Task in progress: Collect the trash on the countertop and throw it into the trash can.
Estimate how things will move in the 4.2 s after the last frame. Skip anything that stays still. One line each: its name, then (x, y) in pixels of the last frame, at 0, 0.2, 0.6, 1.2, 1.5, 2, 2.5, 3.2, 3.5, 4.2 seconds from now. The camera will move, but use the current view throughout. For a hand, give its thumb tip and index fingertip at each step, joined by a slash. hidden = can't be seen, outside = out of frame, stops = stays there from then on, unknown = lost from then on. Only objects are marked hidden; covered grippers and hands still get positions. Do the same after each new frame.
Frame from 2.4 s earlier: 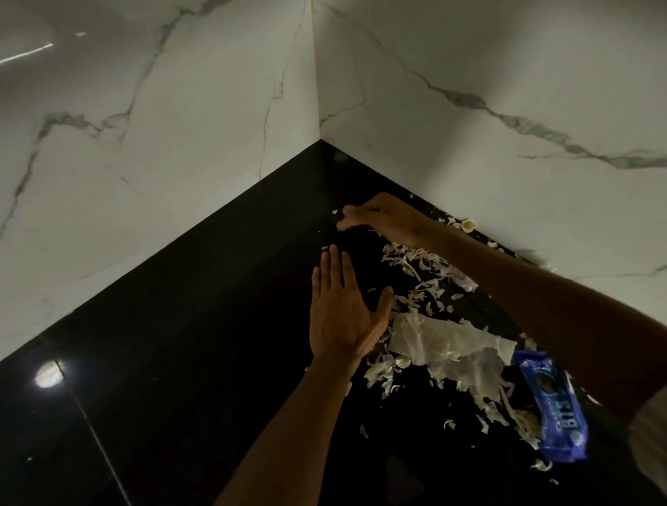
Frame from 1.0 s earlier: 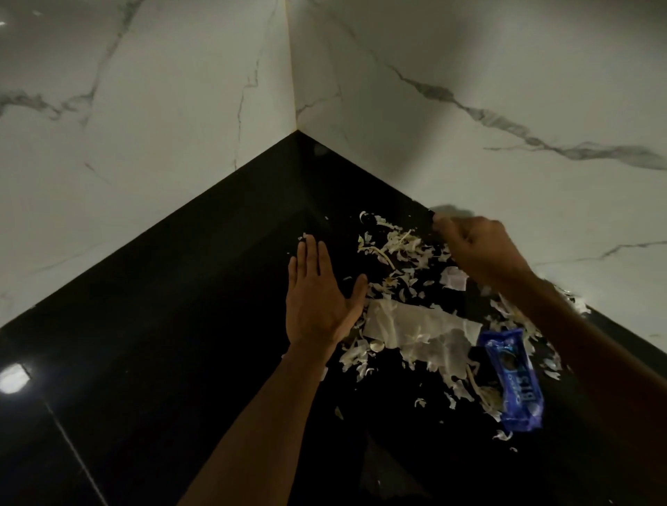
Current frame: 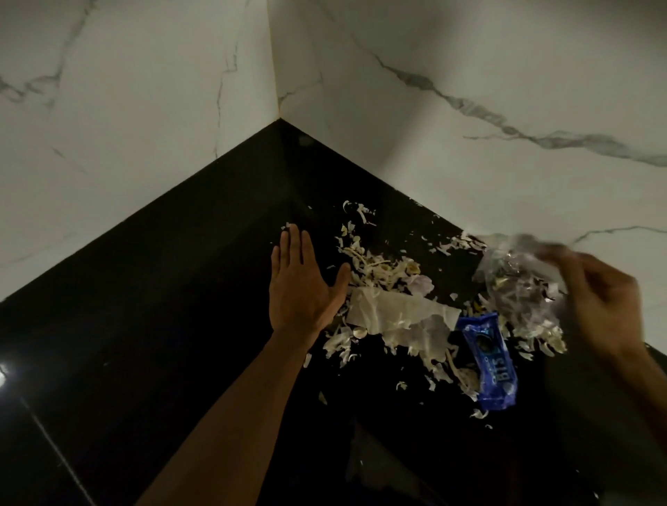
blue snack wrapper: (490, 361) (490, 361) (490, 361) (490, 361) (490, 361) (490, 361) (490, 361) (442, 404) (408, 390) (413, 409)
clear plastic bag: (518, 280) (514, 288) (466, 297) (452, 297) (442, 297) (442, 297) (442, 297) (441, 316) (421, 259) (415, 312)
white paper scrap: (403, 318) (403, 318) (403, 318) (403, 318) (403, 318) (403, 318) (403, 318) (411, 371) (397, 368) (372, 363)
pile of garlic peels: (380, 269) (380, 269) (380, 269) (380, 269) (380, 269) (373, 267) (386, 275) (432, 287) (393, 267) (407, 295)
left hand: (345, 260)/(297, 227) (346, 260)/(298, 228) (346, 261)/(299, 228) (345, 260)/(298, 227) (346, 261)/(299, 227) (342, 260)/(298, 228) (343, 260)/(313, 229) (423, 288)/(398, 251) (422, 283)/(413, 257) (384, 246)/(369, 228)
right hand: (561, 257)/(537, 253) (551, 284)/(533, 273) (502, 244)/(482, 238) (428, 241)/(408, 240) (415, 201)/(395, 204) (346, 217)/(335, 230) (530, 255)/(498, 263) (461, 308)/(493, 284) (423, 284)/(423, 263) (498, 274)/(496, 260)

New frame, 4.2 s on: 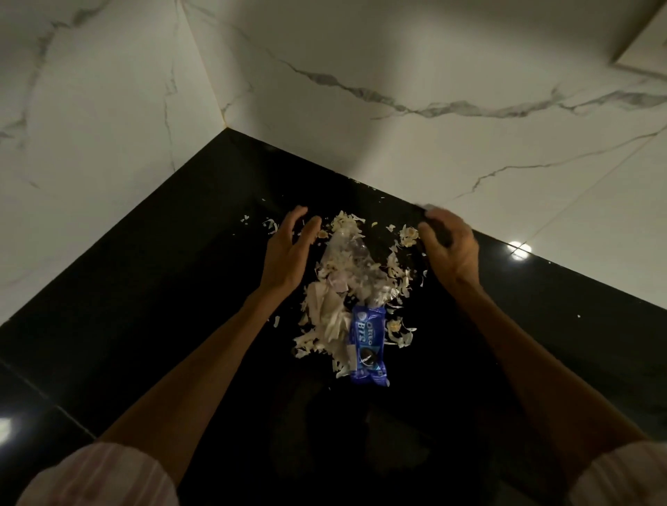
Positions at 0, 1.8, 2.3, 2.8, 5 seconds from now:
blue snack wrapper: (369, 344) hidden (420, 408) outside outside
clear plastic bag: (356, 266) hidden (455, 336) outside outside

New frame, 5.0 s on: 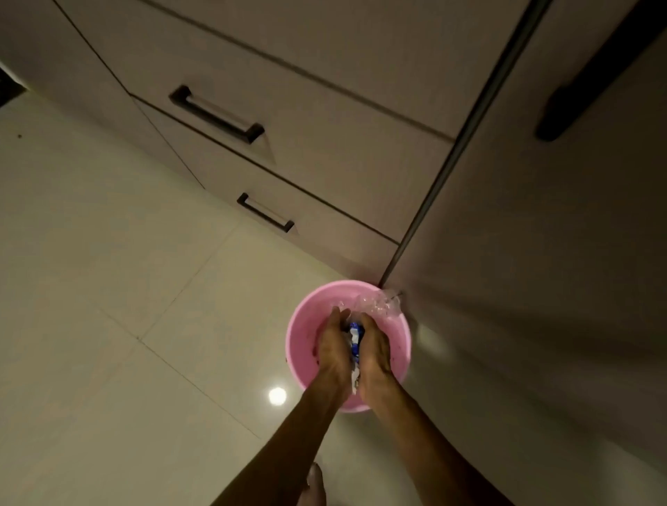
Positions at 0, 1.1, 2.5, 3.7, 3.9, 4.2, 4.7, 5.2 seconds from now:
clear plastic bag: (373, 306) (347, 324) (347, 324) hidden hidden hidden hidden hidden
left hand: (347, 308)/(363, 316) (344, 358)/(345, 340) unknown

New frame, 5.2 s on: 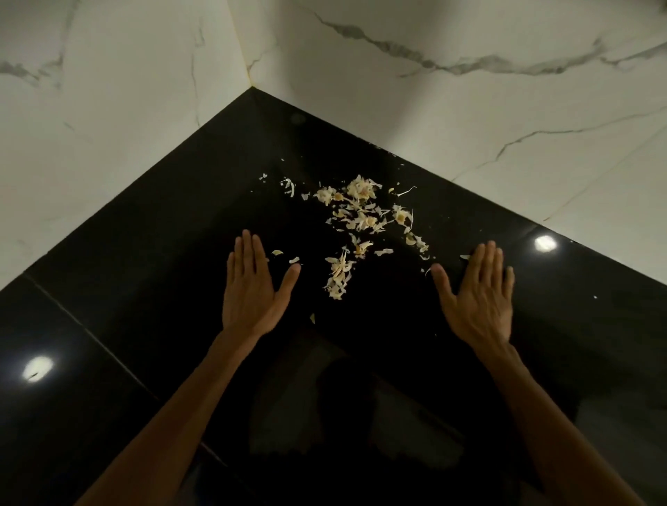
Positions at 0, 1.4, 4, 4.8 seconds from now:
pile of garlic peels: (360, 217) (369, 326) (307, 338) (286, 350)
left hand: (296, 259)/(253, 232) (307, 297)/(292, 261) (292, 324)/(311, 301) (272, 333)/(291, 312)
right hand: (435, 261)/(480, 240) (434, 280)/(438, 248) (354, 379)/(413, 330) (358, 352)/(347, 336)

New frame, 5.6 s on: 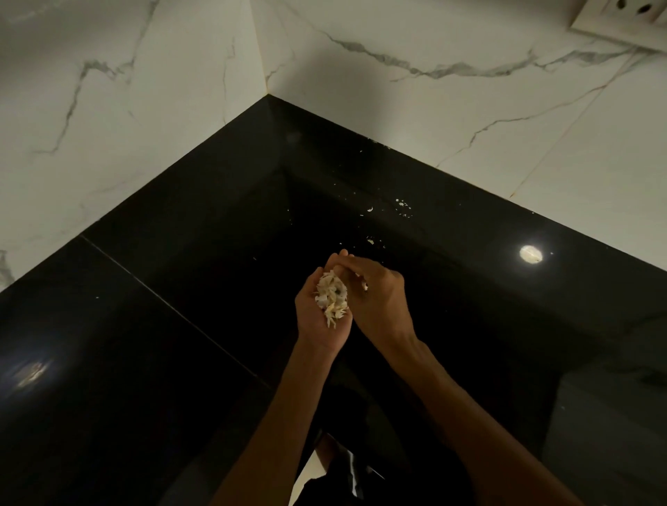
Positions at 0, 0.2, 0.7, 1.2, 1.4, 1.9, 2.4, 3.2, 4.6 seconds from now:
pile of garlic peels: (331, 297) (338, 295) (345, 331) (307, 421) (271, 492) outside outside outside outside
left hand: (324, 270)/(345, 255) (328, 271)/(345, 257) (332, 322)/(356, 299) (275, 461)/(292, 410) outside outside outside outside outside
right hand: (345, 266)/(338, 256) (368, 267)/(356, 257) (378, 316)/(355, 304) (321, 441)/(291, 433) outside outside outside outside outside

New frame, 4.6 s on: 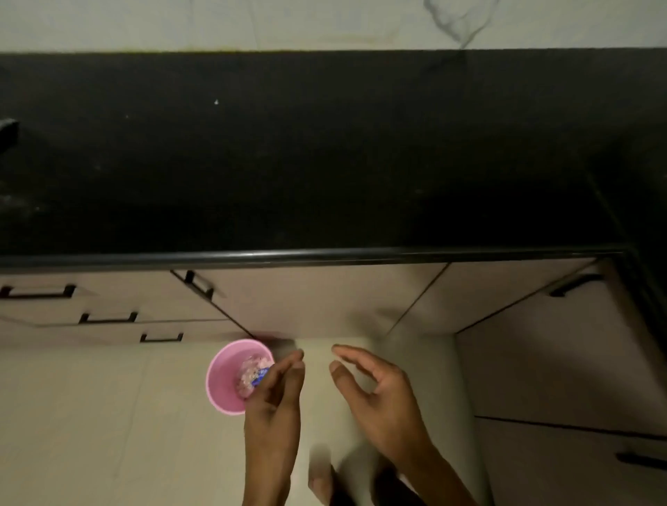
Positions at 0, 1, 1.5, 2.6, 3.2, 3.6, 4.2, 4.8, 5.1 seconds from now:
left hand: (307, 360)/(311, 346) outside outside outside outside outside outside outside outside
right hand: (333, 366)/(331, 348) outside outside outside outside outside outside outside outside

